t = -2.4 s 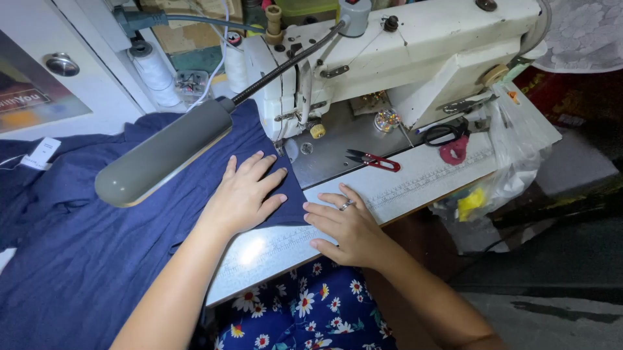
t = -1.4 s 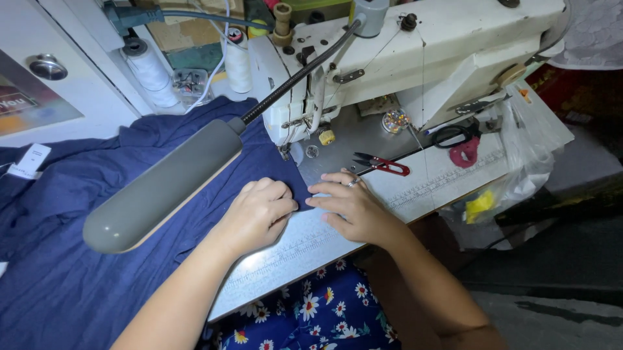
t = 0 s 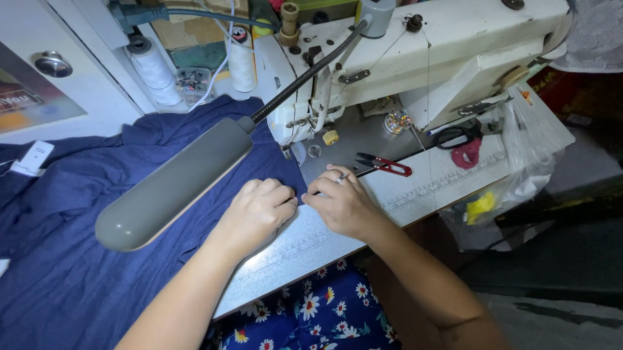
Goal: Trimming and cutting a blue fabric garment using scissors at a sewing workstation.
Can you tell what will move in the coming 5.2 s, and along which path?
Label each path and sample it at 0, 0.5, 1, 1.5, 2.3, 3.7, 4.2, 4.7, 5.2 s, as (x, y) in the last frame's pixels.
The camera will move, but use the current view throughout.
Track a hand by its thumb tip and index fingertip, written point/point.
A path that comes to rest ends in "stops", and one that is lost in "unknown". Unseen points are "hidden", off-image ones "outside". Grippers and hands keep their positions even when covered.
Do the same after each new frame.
navy blue garment: (112, 224) (113, 224) (113, 222) (113, 222) (108, 222) (99, 224) stops
left hand: (292, 204)/(286, 215) (293, 200)/(283, 208) (291, 196)/(284, 202) (280, 194)/(286, 195) (288, 201)/(287, 175) (291, 199)/(283, 168) (294, 194)/(282, 166) (288, 187)/(277, 162) (288, 191)/(277, 164)
right hand: (312, 197)/(309, 202) (313, 192)/(308, 198) (312, 191)/(303, 192) (311, 192)/(305, 189) (303, 190)/(299, 175) (476, 127)/(481, 110) (450, 130)/(467, 108) (452, 129)/(464, 111) (450, 125)/(450, 126)

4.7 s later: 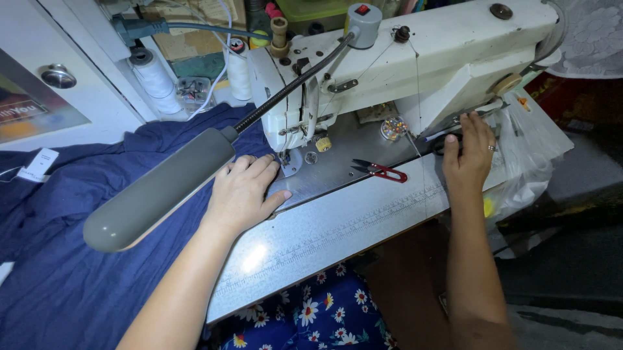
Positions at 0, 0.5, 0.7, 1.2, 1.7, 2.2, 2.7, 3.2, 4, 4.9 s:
navy blue garment: (102, 228) (100, 229) (100, 228) (99, 229) (100, 229) (100, 229) (101, 228) (102, 228) (102, 228) (85, 242)
right hand: (451, 135)/(462, 116) (449, 131)/(449, 131) (451, 131)/(450, 132) (451, 130)/(449, 133) (450, 132)/(458, 121) (450, 133)/(461, 117) (448, 132)/(451, 128) (448, 130)/(449, 130) (449, 133)/(460, 117) (448, 135)/(462, 117)

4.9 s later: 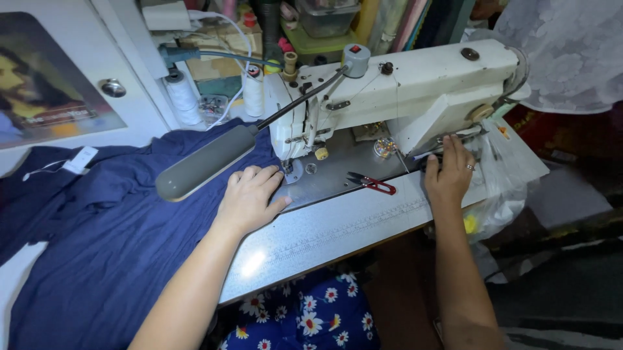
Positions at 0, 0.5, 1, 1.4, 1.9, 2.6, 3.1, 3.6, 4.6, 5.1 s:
navy blue garment: (117, 224) (117, 228) (112, 227) (118, 225) (123, 223) (131, 219) stops
red thread snips: (372, 183) (372, 183) (372, 183) (372, 183) (372, 183) (374, 182) (323, 191) (352, 178) (378, 185) (378, 185)
left hand: (289, 198)/(282, 176) (273, 162)/(279, 158) (271, 165)/(260, 172) (259, 170)/(274, 164) (267, 184)/(265, 188) (284, 198)/(293, 193) (284, 199)/(296, 178) (282, 211)/(299, 194) (291, 210)/(290, 181) (300, 223)/(301, 195)
right hand: (433, 152)/(445, 138) (450, 149)/(467, 131) (545, 40)/(538, 55) (554, 81)/(535, 84) (542, 84)/(528, 79) (372, 184)/(365, 179) (308, 194)/(311, 191) (331, 187)/(337, 184) (298, 165)/(298, 166) (307, 177)/(306, 175)

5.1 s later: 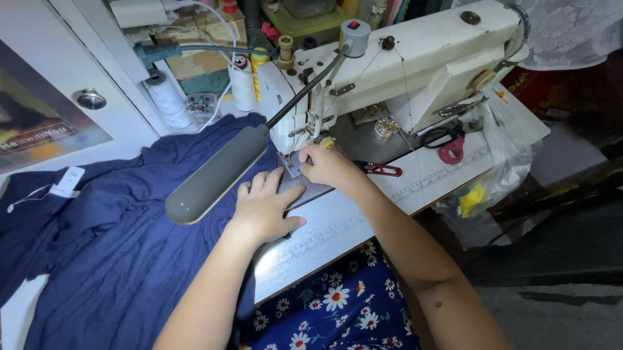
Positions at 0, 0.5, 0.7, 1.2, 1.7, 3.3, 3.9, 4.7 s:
navy blue garment: (122, 240) (122, 239) (122, 239) (122, 239) (122, 239) (178, 289) (163, 283) (145, 258)
left hand: (304, 220)/(301, 190) (293, 205)/(294, 207) (277, 187)/(280, 170) (286, 191)/(288, 176) (288, 183)/(289, 169) unknown
right hand: (305, 170)/(303, 167) (292, 162)/(293, 159) (296, 168)/(295, 170) (311, 183)/(309, 187) (304, 136)/(306, 136) (304, 279)/(275, 280) (325, 287)/(302, 282) (340, 167)/(335, 153)

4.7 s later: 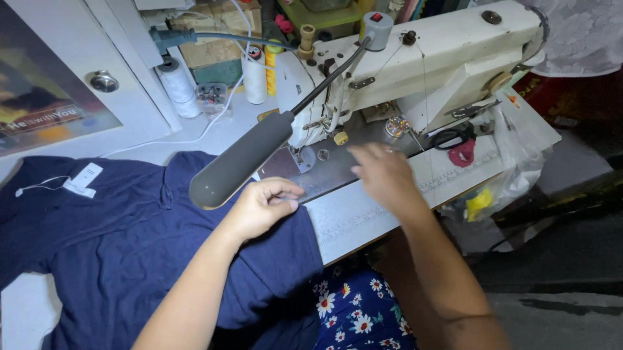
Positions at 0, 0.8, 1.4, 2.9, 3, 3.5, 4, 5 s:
navy blue garment: (151, 253) (145, 255) (147, 256) (258, 218) (260, 218) (249, 212) (239, 208) (158, 277)
red thread snips: hidden (309, 196) (350, 164) (355, 173) stops
clear plastic bag of scraps: (506, 167) (506, 167) (506, 167) (501, 173) (500, 172) (499, 175) (500, 177) (506, 193)
left hand: (297, 205)/(303, 191) (287, 185)/(286, 174) (285, 186)/(289, 178) (243, 170)/(237, 160) (243, 170)/(238, 160) (229, 168)/(224, 154) (220, 167)/(212, 156) (84, 296)/(80, 280)
right hand: (351, 169)/(348, 154) (301, 197)/(302, 199) (324, 177)/(320, 161) (541, 142)/(531, 142) (529, 139)/(523, 143) (536, 139)/(529, 138) (539, 132)/(543, 133) (260, 251)/(259, 245)

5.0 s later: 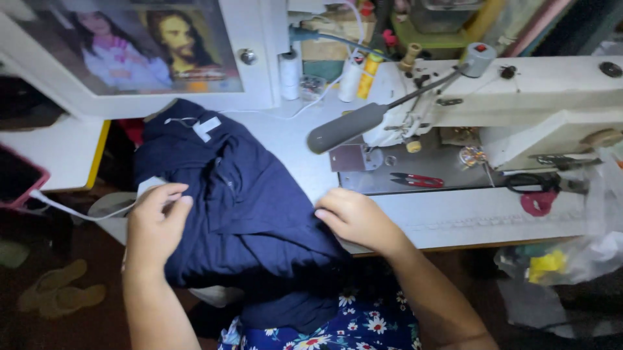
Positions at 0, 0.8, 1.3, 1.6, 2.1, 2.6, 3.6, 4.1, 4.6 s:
navy blue garment: (238, 204) (259, 210) (247, 212) (250, 221) (229, 224) stops
left hand: (189, 199)/(190, 187) (184, 175)/(183, 173) (230, 190)/(218, 165) (238, 190)/(221, 164) (339, 238)/(354, 211) (337, 236)/(354, 214) unknown
right hand: (317, 214)/(316, 211) (301, 121)/(301, 119) (245, 203)/(241, 175) (283, 202)/(272, 186) outside outside (287, 249)/(271, 224) (258, 240)/(238, 219) (247, 242)/(234, 220)

